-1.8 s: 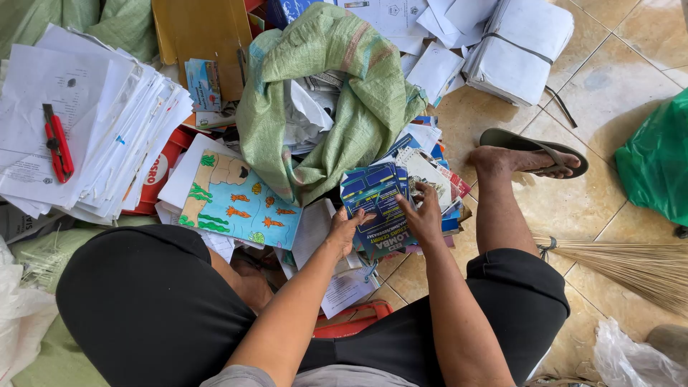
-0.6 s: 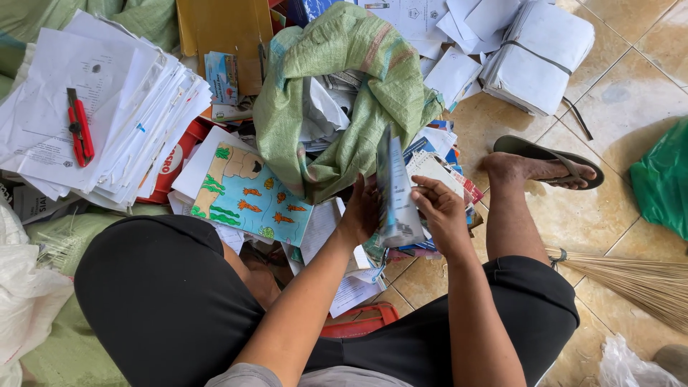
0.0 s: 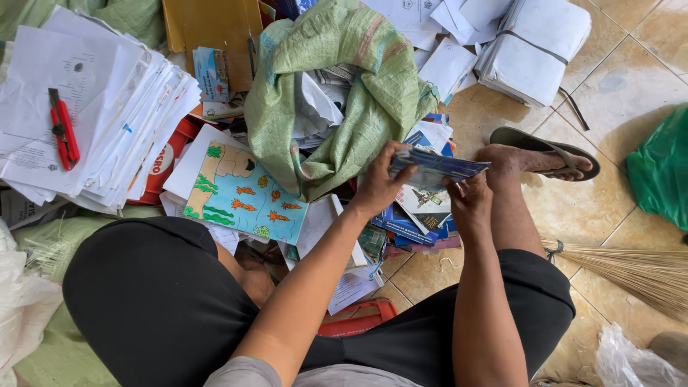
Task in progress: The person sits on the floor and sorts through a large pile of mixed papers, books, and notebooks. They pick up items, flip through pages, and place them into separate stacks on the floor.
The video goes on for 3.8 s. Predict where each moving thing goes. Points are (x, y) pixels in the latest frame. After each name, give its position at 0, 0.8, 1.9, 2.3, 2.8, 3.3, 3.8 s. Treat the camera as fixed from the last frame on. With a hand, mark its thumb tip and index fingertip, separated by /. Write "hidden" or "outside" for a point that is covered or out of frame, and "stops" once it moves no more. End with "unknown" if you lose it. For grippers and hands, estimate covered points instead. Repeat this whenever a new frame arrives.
dark blue LOMBA flyer stack: (435, 167) (361, 155) (372, 179) (331, 175) (342, 186) (374, 170) (427, 186)
calendar pages with statue picture: (427, 200) (430, 188) (389, 171) (351, 189) (338, 200) hidden hidden
left hand: (416, 168)/(409, 153) (348, 163)/(349, 155) (352, 180)/(350, 170) (351, 178)/(363, 167) (345, 171)/(371, 166) (355, 162)/(348, 148) (405, 191)/(398, 178)
right hand: (444, 177)/(449, 169) (429, 214)/(453, 182) (414, 190)/(409, 194) (394, 197)/(392, 200) (359, 216)/(369, 188) (415, 186)/(433, 156) (430, 202)/(442, 188)

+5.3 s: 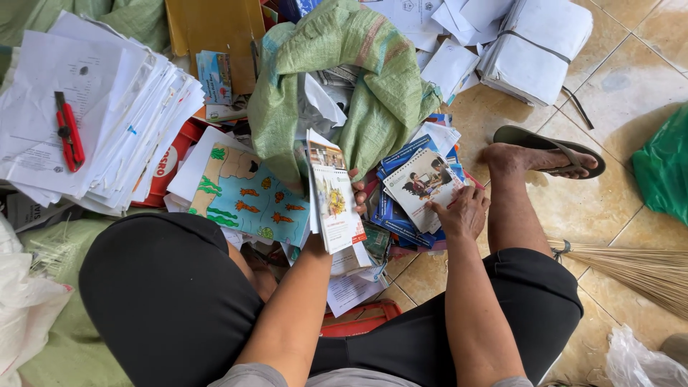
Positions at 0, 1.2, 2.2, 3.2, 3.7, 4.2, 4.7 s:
dark blue LOMBA flyer stack: (326, 193) (334, 196) (356, 202) (344, 196) (328, 193) (326, 203) (331, 206)
calendar pages with statue picture: hidden hidden hidden (375, 205) (403, 192) (344, 211) (344, 210)
calendar page with people photo: (424, 188) (423, 193) (361, 191) hidden hidden hidden hidden
left hand: (322, 178)/(355, 171) (337, 179)/(363, 175) (355, 191)/(371, 188) (362, 177)/(383, 168) (344, 178)/(374, 173) (338, 189)/(358, 185) (340, 190)/(359, 187)
right hand: (429, 205)/(460, 191) (460, 194)/(468, 188) (404, 205)/(417, 191) (381, 232)/(379, 196) (431, 200)/(429, 194) (355, 227)/(358, 206) (430, 212)/(466, 187)

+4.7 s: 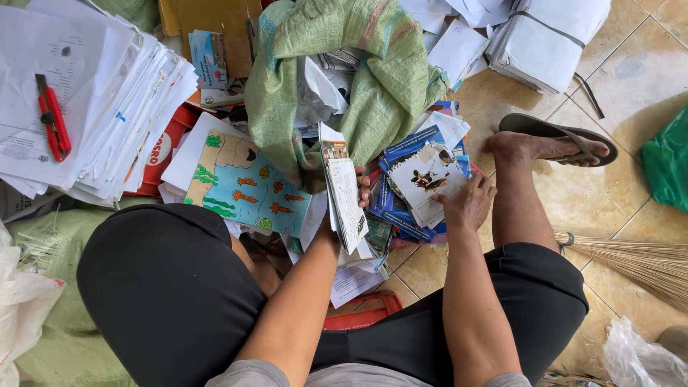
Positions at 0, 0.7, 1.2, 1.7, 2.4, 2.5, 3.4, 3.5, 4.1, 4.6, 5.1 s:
dark blue LOMBA flyer stack: (333, 189) (340, 186) (358, 181) (363, 172) (377, 168) (386, 160) (400, 182) (396, 176) (355, 142) (366, 149) (366, 149)
calendar pages with statue picture: (346, 193) (352, 190) (368, 187) (398, 177) (417, 186) (426, 185) (443, 154) (437, 161) (449, 160) (433, 183) (432, 181)
calendar page with dancer picture: (429, 183) (419, 181) (376, 183) hidden hidden hidden hidden hidden hidden hidden hidden
left hand: (343, 173)/(362, 170) (349, 170)/(367, 168) (353, 167)/(378, 162) (342, 163)/(372, 155) (355, 155)/(367, 150) (376, 158)/(374, 149) (389, 187)/(383, 178) (386, 183)/(383, 173) (348, 153)/(334, 141) (426, 186)/(412, 159) (410, 162)/(410, 164)
right hand: (435, 198)/(474, 173) (452, 181)/(458, 172) (382, 201)/(393, 188) (407, 201)/(405, 192) (427, 207)/(430, 187) (425, 205)/(430, 186) (437, 187)/(439, 181) (445, 181)/(445, 180) (450, 184)/(452, 182) (431, 197)/(454, 176) (433, 192)/(447, 180)

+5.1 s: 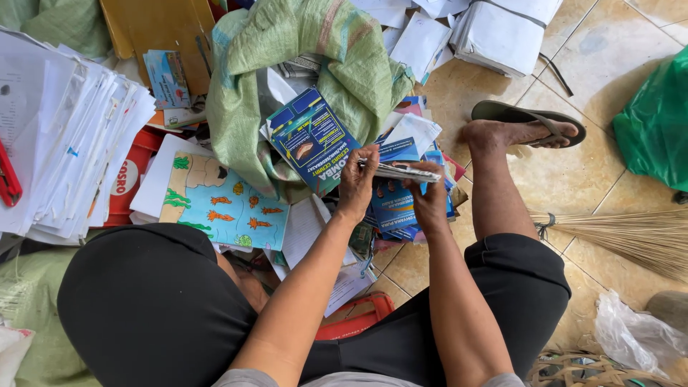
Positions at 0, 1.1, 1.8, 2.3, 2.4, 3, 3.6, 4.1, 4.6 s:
calendar pages with statue picture: (400, 171) (374, 134) (613, 145) (537, 142) (534, 137) (483, 142) stops
small folded white paper: (416, 131) (416, 131) (416, 131) (416, 131) (416, 131) (416, 131) (426, 134) (533, 112) (486, 125)
left hand: (374, 156)/(376, 157) (322, 129)/(306, 105) (287, 205)/(271, 139) (257, 243)/(256, 189) (245, 245)/(253, 199) (275, 235)/(277, 187) (277, 234)/(273, 189) (272, 232)/(275, 185) (277, 231)/(279, 185)
right hand: (404, 182)/(416, 167) (405, 186)/(428, 149) (624, 195)/outside (546, 166)/(559, 165) (539, 162)/(547, 160) (417, 190)/(448, 165) (437, 144)/(454, 128) (531, 140)/(541, 138) (485, 147)/(491, 146)

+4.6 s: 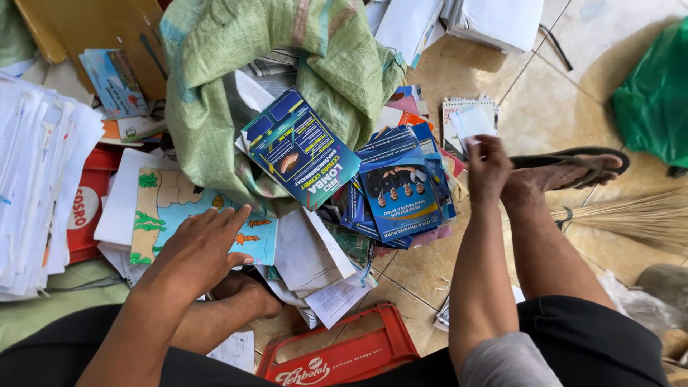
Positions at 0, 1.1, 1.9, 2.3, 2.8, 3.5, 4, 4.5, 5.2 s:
small folded white paper: (473, 125) (474, 154) stops
stack of blue college brochures: (398, 185) (387, 191) (420, 192) (406, 202) (396, 213) (433, 185) (401, 177) (389, 173) (402, 191)
single blue college brochure: hidden hidden hidden hidden hidden (400, 268) (400, 268) (441, 253) hidden
left hand: (247, 260)/(245, 206) (253, 267)/(247, 223) (334, 247)/(325, 219) (352, 224)/(335, 193) (346, 222)/(344, 198) (375, 195)/(380, 182) (376, 192)/(363, 172) (368, 193)/(359, 179) (376, 214)/(377, 196)
right hand: (470, 140)/(476, 138) (394, 191)/(404, 166) (427, 186)/(427, 175) (425, 202)/(420, 186) (385, 215)/(379, 193) (442, 185)/(449, 176) (439, 189)/(462, 165) (463, 231)/(468, 227) (404, 201)/(449, 170)

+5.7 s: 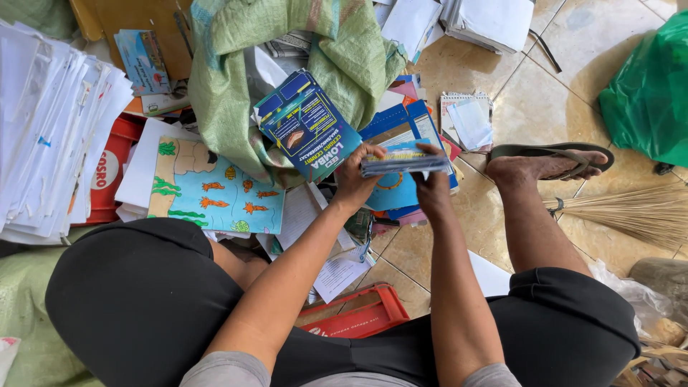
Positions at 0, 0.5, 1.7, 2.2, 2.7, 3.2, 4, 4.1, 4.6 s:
stack of blue college brochures: (405, 164) (403, 160) (328, 179) (382, 180) (377, 175) (337, 175) (345, 179) (347, 178) (382, 157)
light blue card with orange ring: (393, 183) (393, 183) (476, 122) (419, 157) (406, 151) (347, 148) (359, 158) (362, 159) (417, 123)
flattened dark blue carton: (409, 140) (409, 140) (409, 140) (409, 140) (409, 140) (422, 162) (406, 149) (406, 148) (438, 135)
left hand: (391, 169)/(381, 157) (394, 168)/(387, 161) (314, 177)/(321, 164) (369, 184)/(367, 180) (362, 179)/(359, 170) (320, 171)/(332, 166) (334, 171)/(352, 172) (334, 172)/(350, 169) (368, 157)/(363, 147)
right hand: (408, 168)/(418, 146) (419, 170)/(429, 154) (479, 153)/(499, 144) (419, 185)/(444, 164) (457, 173)/(440, 170) (455, 178)/(471, 175) (408, 183)/(428, 181) (409, 182)/(429, 182) (406, 180)/(419, 151)

